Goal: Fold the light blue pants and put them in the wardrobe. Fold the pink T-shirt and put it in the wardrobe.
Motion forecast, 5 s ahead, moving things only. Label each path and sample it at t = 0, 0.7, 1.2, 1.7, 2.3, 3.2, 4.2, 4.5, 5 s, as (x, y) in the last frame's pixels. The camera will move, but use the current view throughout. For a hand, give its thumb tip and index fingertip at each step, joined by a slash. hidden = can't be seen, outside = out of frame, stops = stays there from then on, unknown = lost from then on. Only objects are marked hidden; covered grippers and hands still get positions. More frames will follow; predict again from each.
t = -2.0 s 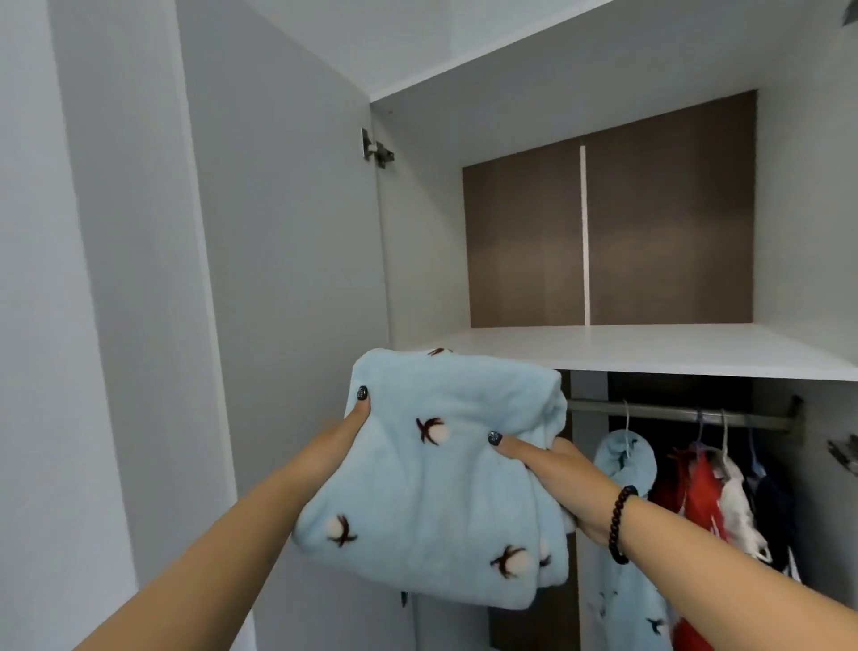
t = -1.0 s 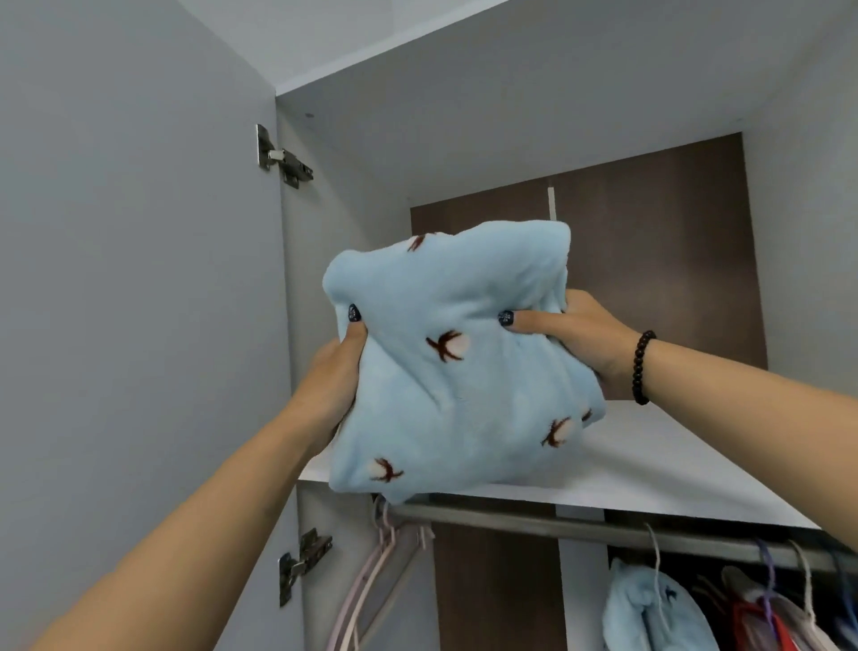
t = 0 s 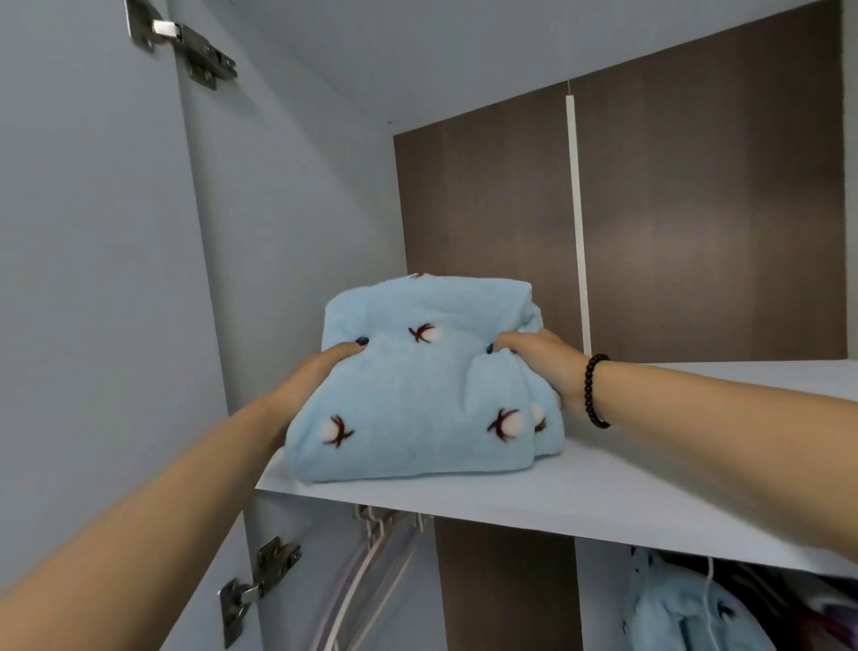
light blue fleece pants: (424, 383) (415, 385) (382, 400) (391, 416) (386, 412) (337, 402) stops
right hand: (492, 354)/(483, 342) (491, 364)/(484, 368) (437, 382)/(441, 387) (357, 389)/(398, 353) (370, 383)/(413, 352) outside/(286, 635) unknown

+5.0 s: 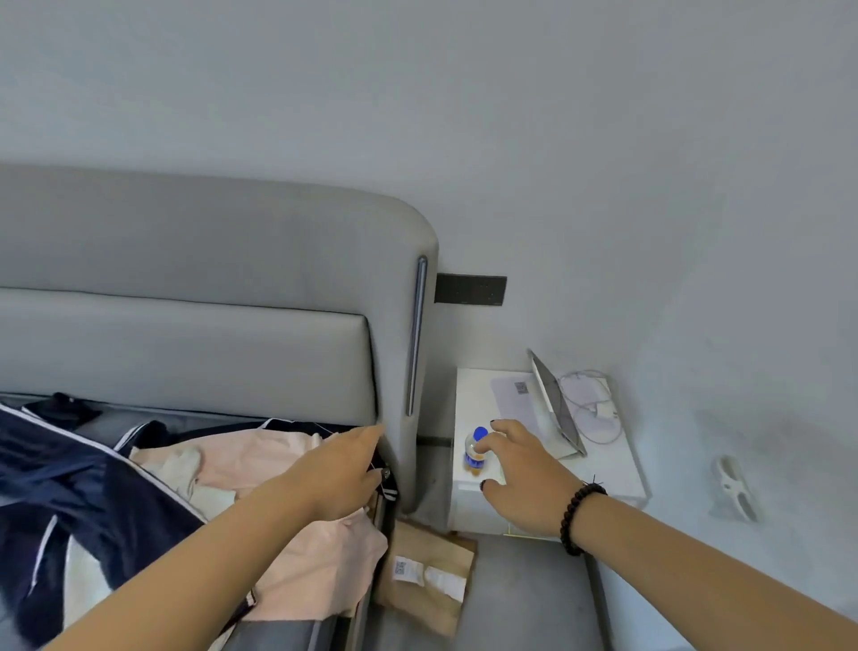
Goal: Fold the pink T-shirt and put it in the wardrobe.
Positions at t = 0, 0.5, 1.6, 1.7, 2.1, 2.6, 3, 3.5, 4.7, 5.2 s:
pink T-shirt with dog print: (275, 503) (275, 503) (275, 503) (275, 503) (284, 508) (249, 627) outside outside outside outside
left hand: (382, 466)/(382, 428) (376, 552)/(382, 496) (283, 649)/(294, 605) (277, 638)/(285, 595) (248, 589)/(252, 590) (182, 596)/(177, 609) outside outside outside outside
right hand: (486, 475)/(470, 441) (448, 581)/(440, 540) outside outside outside outside/(234, 589) outside outside outside outside

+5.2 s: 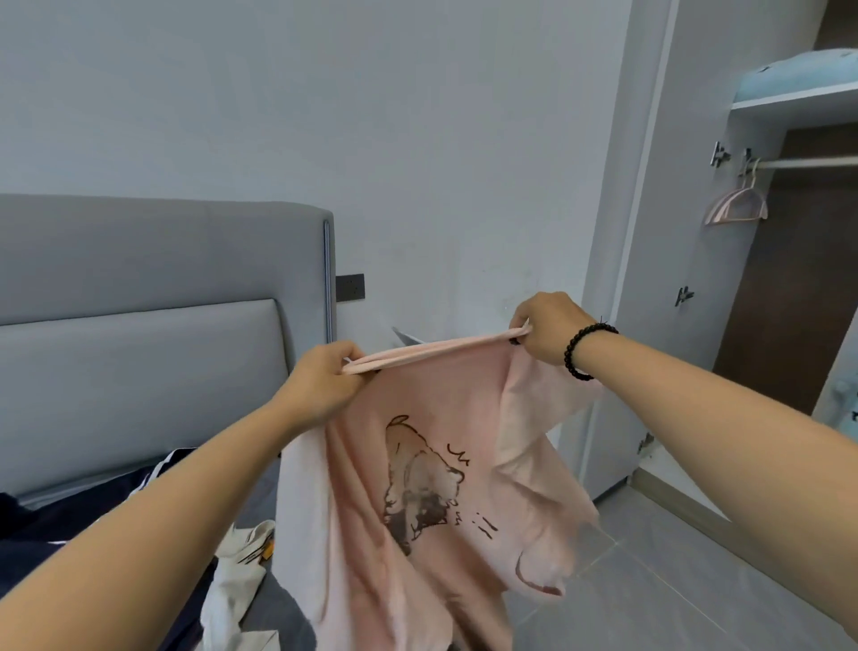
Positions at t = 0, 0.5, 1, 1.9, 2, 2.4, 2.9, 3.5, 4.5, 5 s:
pink T-shirt with dog print: (436, 490) (388, 467) (438, 472) (454, 511) (448, 503) (403, 457) (394, 398) (255, 332) (135, 535) (178, 543)
left hand: (372, 366)/(370, 374) (293, 414)/(296, 397) (472, 512)/(445, 436) (455, 375)/(462, 382) (457, 359)/(464, 363) (323, 287)/(325, 311) (193, 188)/(169, 227) outside outside (102, 437)/(56, 422)
right hand: (532, 332)/(517, 344) (469, 298)/(479, 308) (446, 304)/(441, 299) (473, 430)/(485, 409) (453, 452)/(474, 433) (509, 386)/(524, 404) (499, 229)/(511, 251) (477, 53)/(482, 36) (243, 318)/(275, 312) (222, 396)/(236, 379)

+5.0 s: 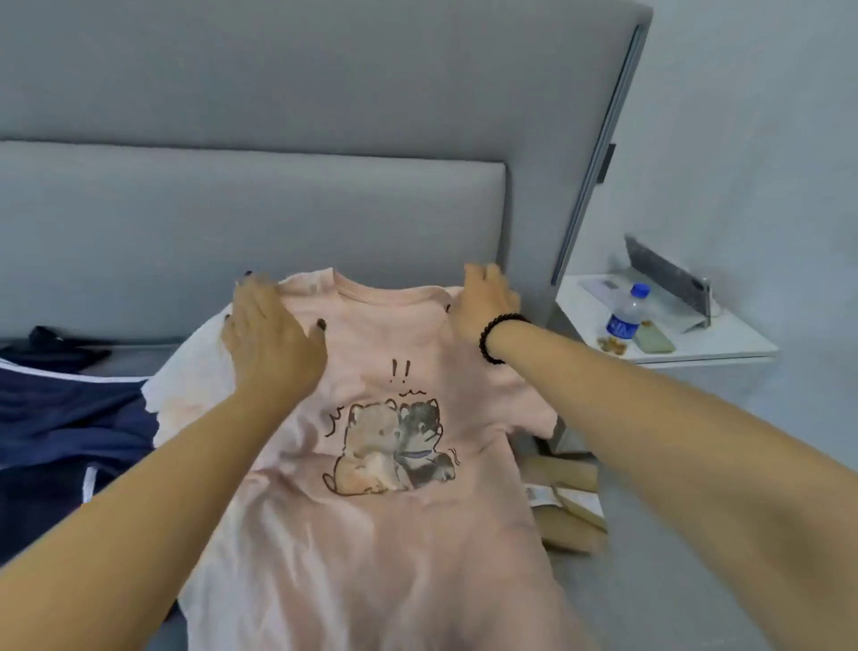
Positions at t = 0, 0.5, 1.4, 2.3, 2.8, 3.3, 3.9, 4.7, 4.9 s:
pink T-shirt with dog print: (382, 470) (382, 557) (384, 590) outside outside outside outside (381, 641) (380, 622)
left hand: (314, 324)/(267, 291) (379, 586)/(348, 531) outside outside outside outside outside (454, 638)/(436, 564) (454, 640)/(435, 568)
right hand: (449, 298)/(467, 275) (436, 619)/(449, 559) outside outside outside outside outside (551, 525)/(532, 546) (541, 525)/(539, 528)

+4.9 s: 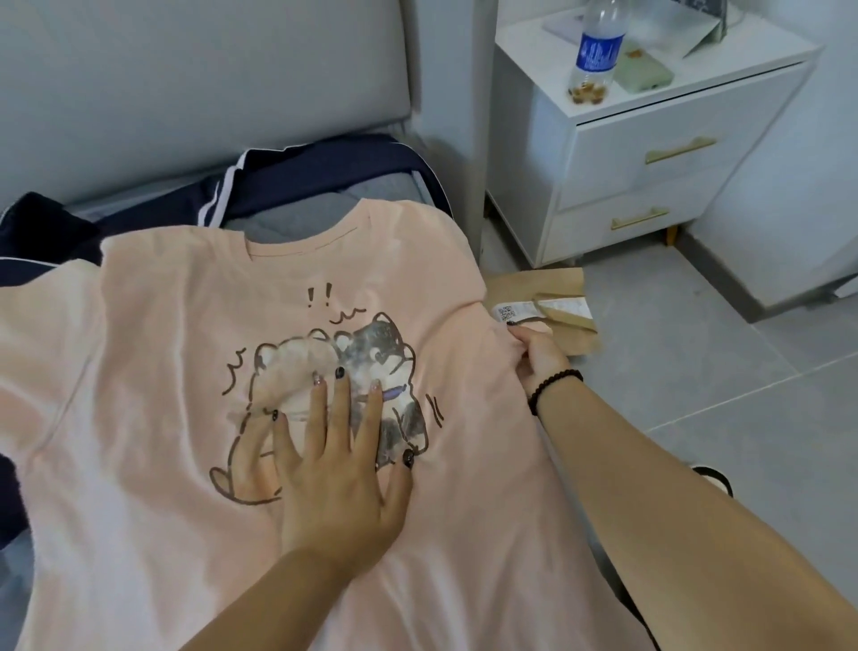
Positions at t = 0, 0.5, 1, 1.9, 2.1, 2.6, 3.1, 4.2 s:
pink T-shirt with dog print: (315, 463) (314, 462) (292, 497) (322, 474) (322, 470) (348, 457) (350, 442) (353, 406)
left hand: (399, 462)/(370, 397) (399, 465)/(371, 399) (370, 448)/(332, 384) (33, 369)/(26, 402) (1, 377)/(5, 416) (210, 356)/(169, 304) (213, 316)/(211, 291) (201, 256)/(180, 232)
right hand: (504, 330)/(501, 332) (426, 359)/(414, 330) (407, 376)/(385, 318) (300, 422)/(339, 360) (300, 422)/(340, 361) (300, 424)/(336, 368) (300, 419)/(336, 353) (391, 232)/(382, 220)

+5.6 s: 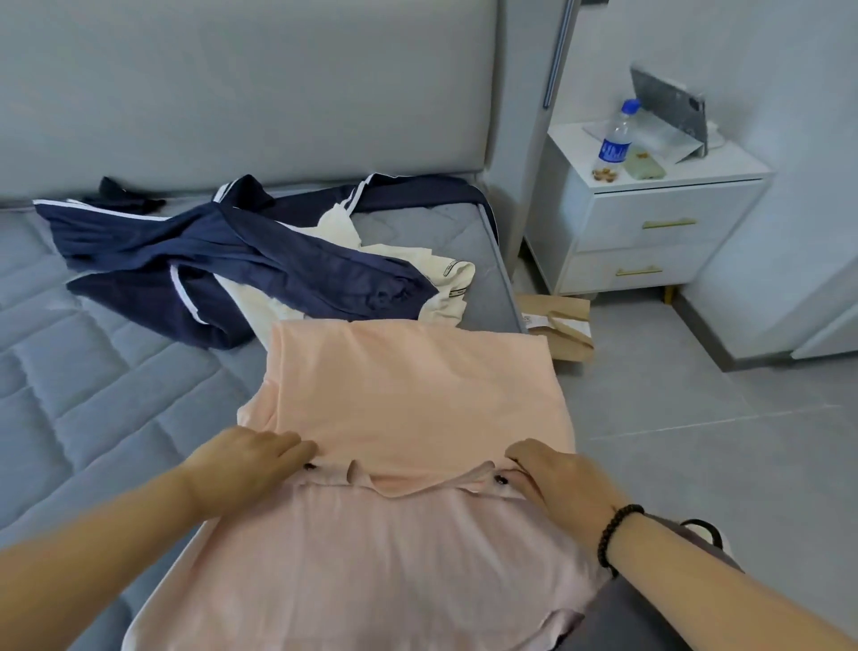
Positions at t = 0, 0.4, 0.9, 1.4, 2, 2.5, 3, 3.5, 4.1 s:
pink T-shirt with dog print: (409, 477) (397, 523) (393, 536) (405, 512) (376, 491) (348, 471) (351, 461) (341, 464) (340, 484)
left hand: (280, 468)/(297, 458) (222, 628)/(263, 607) (272, 600)/(269, 589) (289, 383)/(266, 409) (201, 341)/(191, 348) (368, 437)/(343, 396) (415, 493)/(407, 432) (317, 595)/(321, 526) outside/(246, 555)
right hand: (499, 466)/(503, 456) (533, 606)/(509, 590) (549, 647)/(544, 645) (523, 412)/(556, 396) (482, 400)/(510, 371) (467, 337)/(469, 354) (472, 339)/(482, 343) (422, 565)/(407, 501) (505, 556)/(439, 521)

